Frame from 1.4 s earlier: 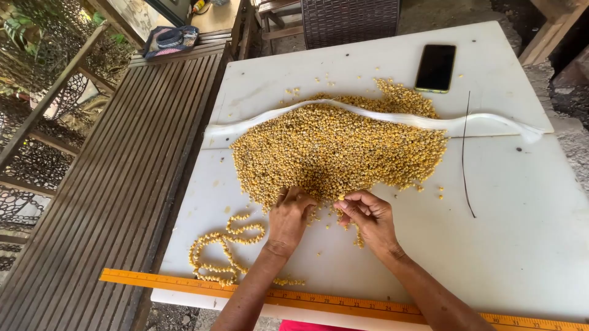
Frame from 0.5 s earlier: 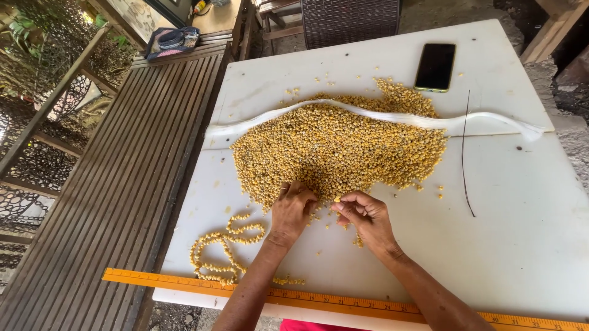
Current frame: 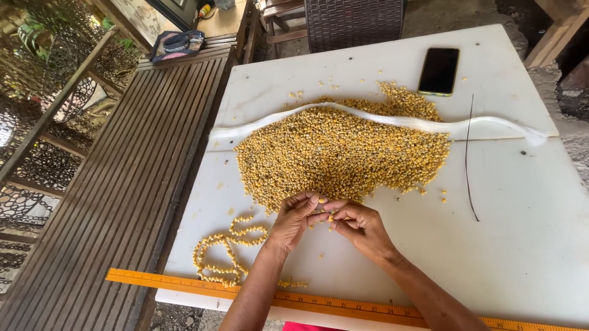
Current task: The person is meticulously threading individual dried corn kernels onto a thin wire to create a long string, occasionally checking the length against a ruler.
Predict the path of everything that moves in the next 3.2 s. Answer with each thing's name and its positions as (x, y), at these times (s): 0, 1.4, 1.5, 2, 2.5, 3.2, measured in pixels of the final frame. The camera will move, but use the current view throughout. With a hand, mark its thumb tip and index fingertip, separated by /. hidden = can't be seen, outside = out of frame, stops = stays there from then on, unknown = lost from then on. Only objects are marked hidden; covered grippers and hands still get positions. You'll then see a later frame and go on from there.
left hand: (319, 194)/(323, 200) (311, 217)/(306, 216) (314, 212)/(308, 211) (317, 205)/(315, 192) (319, 205)/(317, 193) (332, 200)/(330, 200)
right hand: (331, 223)/(331, 225) (333, 213)/(332, 214) (332, 214)/(331, 216) (327, 224)/(327, 224) (329, 219)/(329, 221) (326, 228)/(325, 211)

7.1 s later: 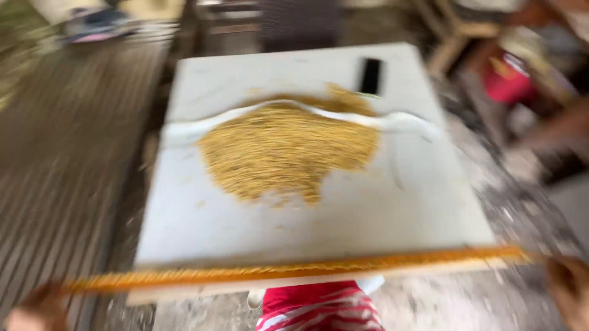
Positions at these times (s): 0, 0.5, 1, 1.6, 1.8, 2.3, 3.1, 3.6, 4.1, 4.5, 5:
string of yellow corn kernels: (290, 269) (349, 275) (343, 274) (260, 271) (253, 265) (260, 271) (233, 268) (232, 271) (229, 272) (233, 266) (235, 267)
right hand: (523, 242)/(523, 228) (527, 272)/(520, 272) (517, 273)/(513, 275) (355, 256)/(354, 260) (317, 244)/(309, 250) (338, 187)/(336, 188) (320, 215)/(319, 213) (321, 243)/(321, 231) (313, 253)/(311, 255) (322, 239)/(317, 234) (316, 256)/(309, 244)

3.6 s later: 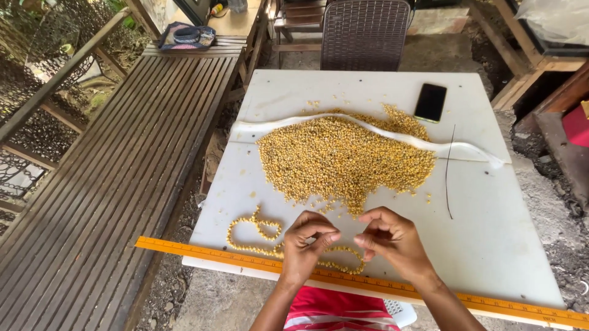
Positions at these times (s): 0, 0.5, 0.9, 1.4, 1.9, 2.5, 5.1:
string of yellow corn kernels: (271, 252) (269, 254) (271, 250) (273, 251) (273, 251) (270, 250) (298, 107)
left hand: (340, 236)/(338, 231) (346, 248)/(337, 243) (351, 243)/(351, 238) (349, 239)/(349, 237) (341, 233)/(339, 235) (329, 234)/(327, 236) (253, 41)/(259, 36)
right hand: (356, 241)/(357, 229) (347, 249)/(344, 251) (356, 238)/(351, 233) (348, 253)/(343, 241) (349, 244)/(349, 246) (361, 251)/(362, 254) outside

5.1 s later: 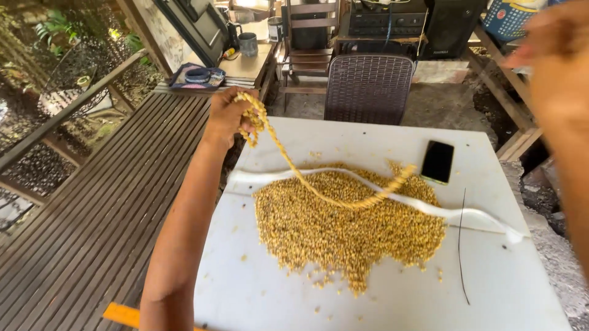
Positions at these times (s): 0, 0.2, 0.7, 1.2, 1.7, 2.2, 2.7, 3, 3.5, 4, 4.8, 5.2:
string of yellow corn kernels: (294, 170) (283, 132) (297, 133) (291, 136) stops
bundle of white nylon threads: (373, 186) (373, 186) (373, 186) (373, 186) (366, 179) (361, 179) (363, 187) (364, 187) (366, 186) (361, 188) stops
left hand: (250, 103)/(257, 98) (250, 89)/(255, 81) (272, 127)/(274, 122) (323, 152)/(317, 143) (334, 155)/(334, 157) (330, 167)/(332, 163) (321, 170)/(326, 166) (320, 170)/(324, 169) stops
right hand: (535, 23)/(504, 28) (438, 33)/(423, 34) (399, 106)/(398, 104) (361, 137)/(362, 136) (331, 154)/(327, 153) (414, 162)/(410, 153) (520, 226)/(519, 226) (515, 230)/(514, 228) (453, 207)/(451, 206) (510, 218)/(507, 217) (514, 226)/(519, 232) (521, 226)/(523, 233)

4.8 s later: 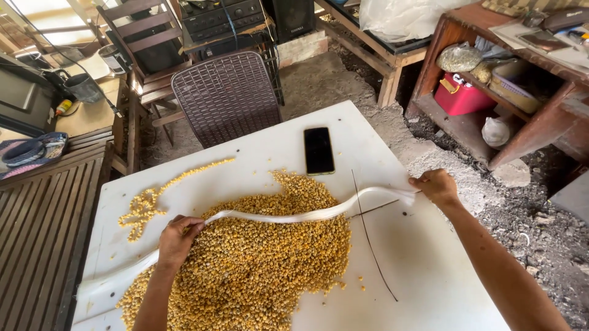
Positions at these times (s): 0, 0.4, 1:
right hand: (411, 181)/(417, 184) (415, 180)/(420, 185) (418, 192)/(419, 188)

